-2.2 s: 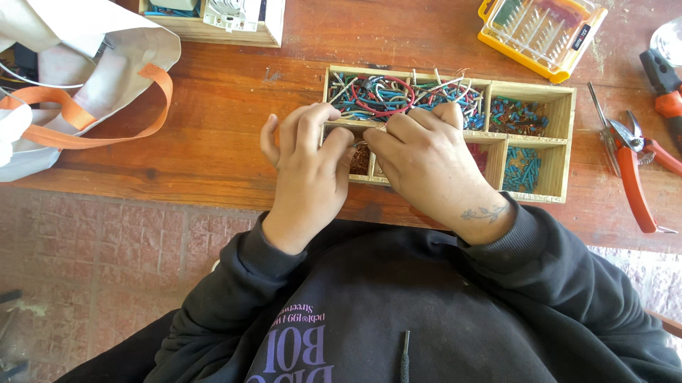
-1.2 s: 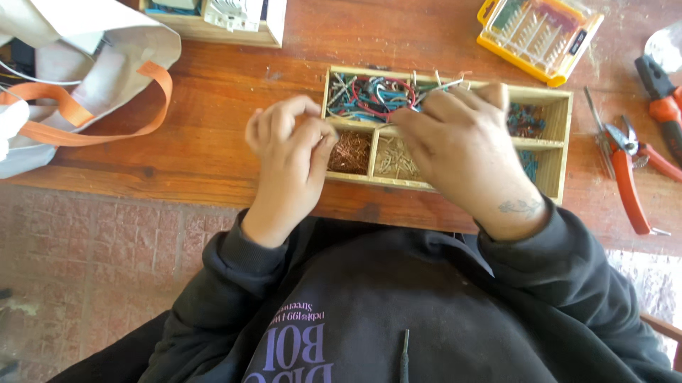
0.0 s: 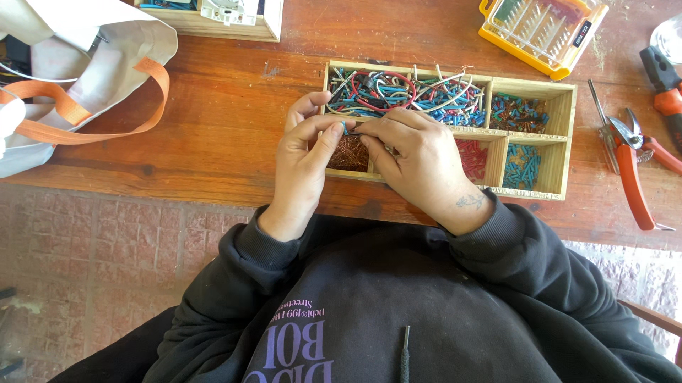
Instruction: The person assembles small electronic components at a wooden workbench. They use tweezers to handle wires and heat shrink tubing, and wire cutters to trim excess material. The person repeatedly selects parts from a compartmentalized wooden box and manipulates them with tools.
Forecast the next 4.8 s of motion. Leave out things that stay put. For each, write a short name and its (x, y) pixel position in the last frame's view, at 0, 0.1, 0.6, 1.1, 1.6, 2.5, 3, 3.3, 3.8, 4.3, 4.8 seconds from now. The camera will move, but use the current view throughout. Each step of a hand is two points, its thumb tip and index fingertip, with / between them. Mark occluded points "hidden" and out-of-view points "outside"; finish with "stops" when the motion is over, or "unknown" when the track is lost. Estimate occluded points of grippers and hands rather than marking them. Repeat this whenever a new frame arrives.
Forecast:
metal tweezers: (375, 139) (375, 139) (374, 144) (370, 140) (368, 139) (361, 142) (356, 135) (355, 134) (391, 143) (587, 181) (598, 174)
short light-blue insulated wire piece: (344, 129) (344, 129) (339, 129) (336, 128) (341, 130) (318, 124) (328, 127) (327, 126) (357, 136) (553, 161) hidden
left hand: (340, 126)/(350, 121) (339, 128)/(349, 122) (338, 130)/(344, 125) (334, 128)/(342, 124) (339, 130)/(345, 126) (316, 125)/(332, 131) (323, 126)/(338, 125) (324, 126)/(336, 124) (340, 142)/(344, 131) (408, 193)/(427, 193) (454, 192)/(467, 187)
right hand: (366, 134)/(360, 128) (367, 134)/(360, 130) (369, 139)/(361, 136) (363, 135)/(358, 128) (366, 135)/(360, 133) (359, 139)/(358, 136) (356, 134)/(352, 128) (355, 132)/(352, 124) (388, 136)/(381, 133) (582, 171)/(576, 167) (589, 165)/(598, 144)

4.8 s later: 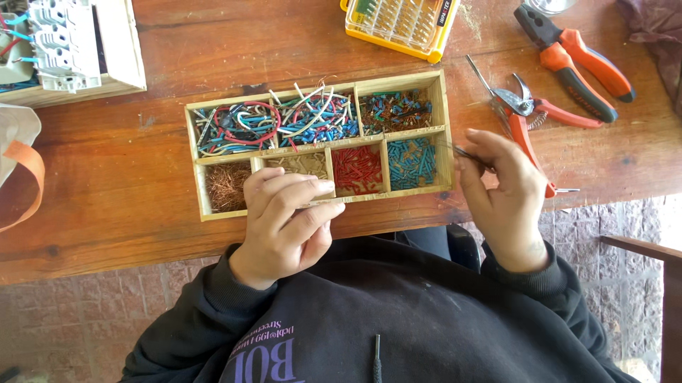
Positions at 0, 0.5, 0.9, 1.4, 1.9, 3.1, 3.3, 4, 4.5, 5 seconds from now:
metal tweezers: (476, 161) (478, 147) (477, 151) (471, 131) (435, 86) (407, 104) (407, 105) (408, 101) (408, 100) (416, 101)
left hand: (326, 219)/(343, 208) (344, 192)/(350, 178) (344, 184)/(346, 178) (348, 184)/(347, 172) (275, 208)/(289, 194) (249, 179)/(256, 169) stops
right hand: (468, 153)/(469, 131) (476, 147)/(470, 133) (464, 146)/(461, 143) (460, 145)/(452, 130) (429, 88)/(416, 83) (400, 100)/(398, 97) (400, 99)/(397, 97) (403, 98)/(400, 95) (400, 97)/(398, 94) (404, 97)/(404, 97)

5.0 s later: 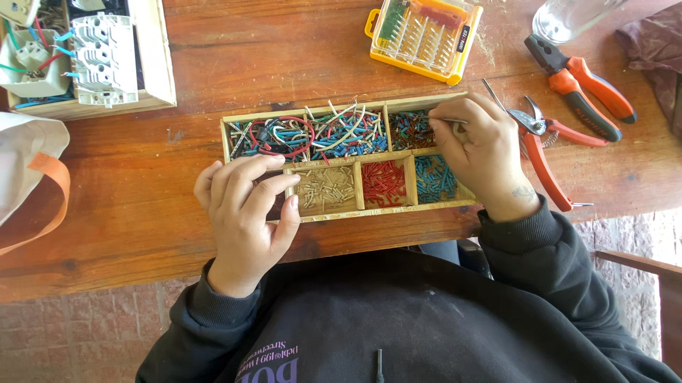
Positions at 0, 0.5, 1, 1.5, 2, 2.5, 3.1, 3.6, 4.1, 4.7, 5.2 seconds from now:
metal tweezers: (445, 120) (421, 184) (371, 198) (323, 211) (313, 205) (272, 206) (278, 210) (275, 211) (275, 204) (275, 202) (280, 193)
tiny dark-blue wire snippet: hidden hidden (270, 210) (252, 206) (236, 201) (220, 197) (225, 204) (238, 207) (246, 208) (248, 205) (238, 208)
left hand: (290, 192)/(296, 182) (285, 206)/(292, 191) (274, 202)/(266, 198) (253, 197)/(253, 195) (239, 203)/(239, 193) (219, 199)/(218, 195) (227, 207)/(225, 199) (238, 209)/(236, 202) (259, 207)/(244, 205) (255, 204)/(245, 208) (241, 208)/(235, 207)
right hand: (434, 117)/(434, 117) (393, 181)/(393, 177) (281, 252)/(278, 241) (307, 216)/(305, 209) (299, 211)/(296, 203) (284, 208)/(280, 201) (278, 213)/(261, 200) (271, 212)/(260, 201) (273, 199)/(263, 199) (277, 197)/(267, 198) (281, 190)/(272, 188)

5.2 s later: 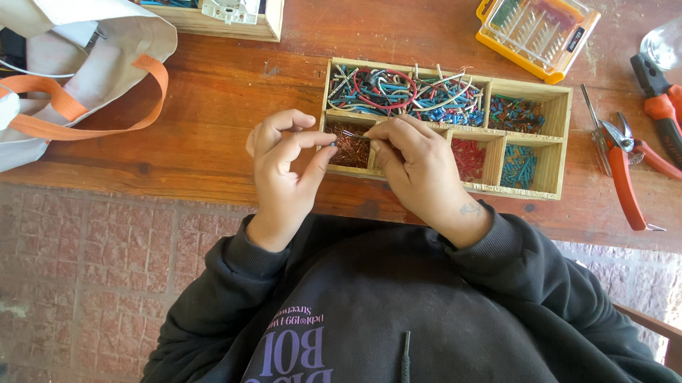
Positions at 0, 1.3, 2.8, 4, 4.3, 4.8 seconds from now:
metal tweezers: (374, 140) (379, 163) (578, 177) (597, 148) (591, 125) (549, 90)
tiny dark-blue wire snippet: (334, 144) (342, 160) (545, 160) hidden hidden hidden
left hand: (336, 145)/(333, 141) (348, 160)/(338, 157) (452, 177)/(454, 176) (458, 162)/(462, 144) stops
right hand: (376, 138)/(368, 134) (377, 161)/(370, 157) (580, 178)/(570, 173) (580, 154)/(576, 136) (590, 120)/(573, 117) (534, 99)/(536, 91)

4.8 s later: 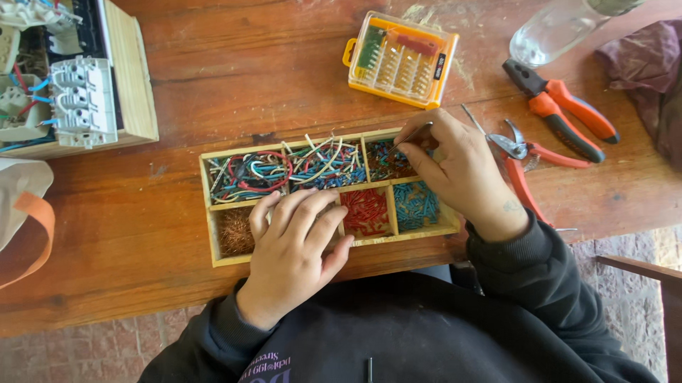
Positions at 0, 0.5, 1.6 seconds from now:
metal tweezers: (415, 134) (404, 144) (453, 117)
right hand: (405, 145)/(404, 137) (396, 150)/(399, 145) (445, 120)/(455, 118)

